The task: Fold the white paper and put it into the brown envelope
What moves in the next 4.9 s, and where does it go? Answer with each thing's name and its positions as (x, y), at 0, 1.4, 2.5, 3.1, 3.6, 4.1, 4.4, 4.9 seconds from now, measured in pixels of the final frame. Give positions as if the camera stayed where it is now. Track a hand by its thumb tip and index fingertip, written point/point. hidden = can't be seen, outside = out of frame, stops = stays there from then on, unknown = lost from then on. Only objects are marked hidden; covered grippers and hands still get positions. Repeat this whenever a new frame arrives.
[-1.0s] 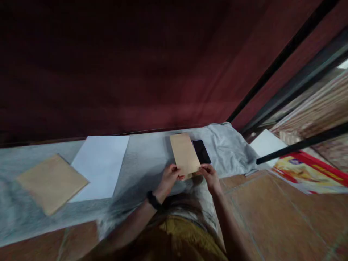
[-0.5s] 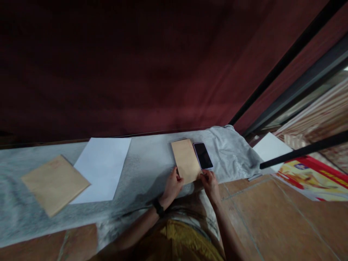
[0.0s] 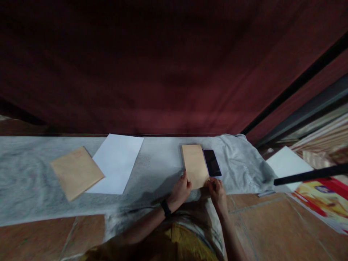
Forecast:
white paper sheet: (115, 163) (151, 170) (158, 166) stops
left hand: (189, 182)/(189, 172) (167, 193)/(171, 183) (158, 168)/(162, 159) (173, 153)/(176, 148) (149, 159)/(147, 150) (148, 165)/(146, 155) (148, 165)/(146, 154) (147, 182)/(148, 170)
right hand: (209, 181)/(208, 180) (168, 176)/(167, 172) (163, 172)/(161, 164) (160, 173)/(162, 164) (162, 170)/(162, 161) (165, 150)/(171, 143) (163, 163)/(170, 153) (163, 183)/(169, 170)

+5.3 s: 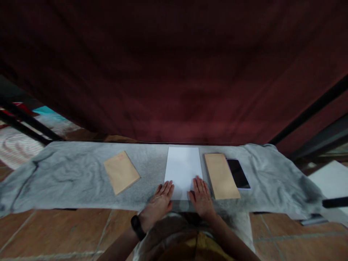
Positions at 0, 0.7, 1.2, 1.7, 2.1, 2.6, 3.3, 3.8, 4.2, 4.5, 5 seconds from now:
left hand: (168, 201)/(174, 187) (164, 195)/(168, 195) (162, 183)/(162, 176) (165, 174)/(163, 180) (165, 173)/(163, 180) (165, 173)/(163, 178) (165, 174)/(163, 177) (165, 174)/(163, 177) (165, 174)/(163, 177) (165, 174)/(162, 176) (187, 174)/(186, 165)
right hand: (190, 193)/(194, 180) (206, 187)/(199, 182) (199, 190)/(193, 184) (198, 177)/(197, 178) (198, 175)/(198, 174) (197, 174)/(199, 173) (196, 173)/(201, 170) (196, 172)/(200, 169) (197, 174)/(194, 166) stops

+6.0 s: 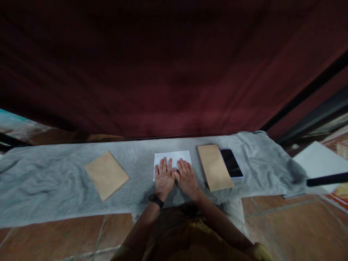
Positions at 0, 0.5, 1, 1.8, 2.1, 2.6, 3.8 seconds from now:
left hand: (172, 170)/(171, 160) (159, 174)/(152, 164) (181, 186)/(179, 173) (165, 191)/(165, 177) (166, 189)/(163, 176) (186, 166)/(185, 157) (161, 169)/(156, 164)
right hand: (176, 173)/(177, 162) (185, 175)/(188, 163) (185, 175)/(187, 164) (177, 186)/(179, 172) (183, 186)/(186, 172) (184, 185)/(185, 173) (182, 183)/(182, 172)

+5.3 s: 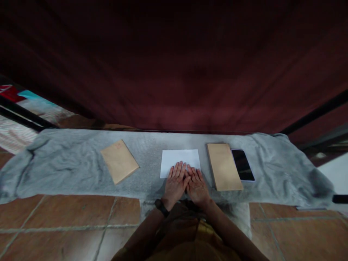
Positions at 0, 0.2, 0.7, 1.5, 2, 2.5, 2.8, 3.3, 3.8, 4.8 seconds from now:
left hand: (186, 176)/(185, 164) (181, 178)/(179, 165) (186, 184)/(186, 171) (190, 167)/(190, 157) (183, 163)/(184, 153) (178, 163)/(176, 153) (179, 169)/(173, 155) (171, 176)/(166, 161) (170, 174)/(168, 161) unknown
right hand: (185, 183)/(184, 170) (188, 183)/(189, 170) (192, 185)/(194, 171) (192, 184)/(193, 171) (185, 166)/(184, 157) (185, 162)/(187, 153) (188, 163)/(192, 153) (190, 164)/(194, 154) (184, 169)/(185, 159) (195, 175)/(195, 163)

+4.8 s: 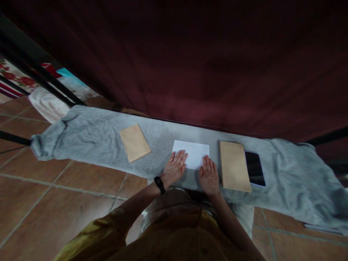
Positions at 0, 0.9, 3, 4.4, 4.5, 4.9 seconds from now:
right hand: (202, 169)/(204, 157) (194, 180)/(195, 169) (202, 174)/(196, 161) (202, 166)/(202, 166) (202, 167)/(202, 166) (205, 169)/(202, 170)

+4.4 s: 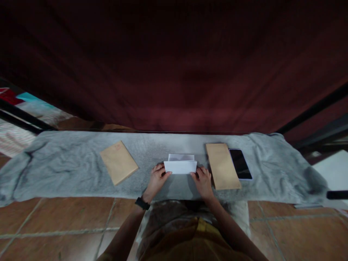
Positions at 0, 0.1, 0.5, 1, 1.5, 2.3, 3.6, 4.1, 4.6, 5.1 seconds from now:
left hand: (170, 172)/(170, 173) (170, 173)/(170, 174) (168, 174)/(170, 174) (171, 167)/(169, 172) (171, 167)/(168, 171) (171, 167)/(167, 171) (185, 169)/(188, 162) (186, 168)/(182, 158) (183, 169)/(181, 158) (182, 170)/(182, 159)
right hand: (193, 172)/(193, 173) (194, 174)/(193, 172) (196, 175)/(194, 177) (194, 171)/(195, 172) (194, 171)/(196, 172) (194, 171)/(196, 169) (193, 172)/(193, 163) (193, 172)/(193, 163) (189, 169)/(189, 161) (184, 171)/(185, 161)

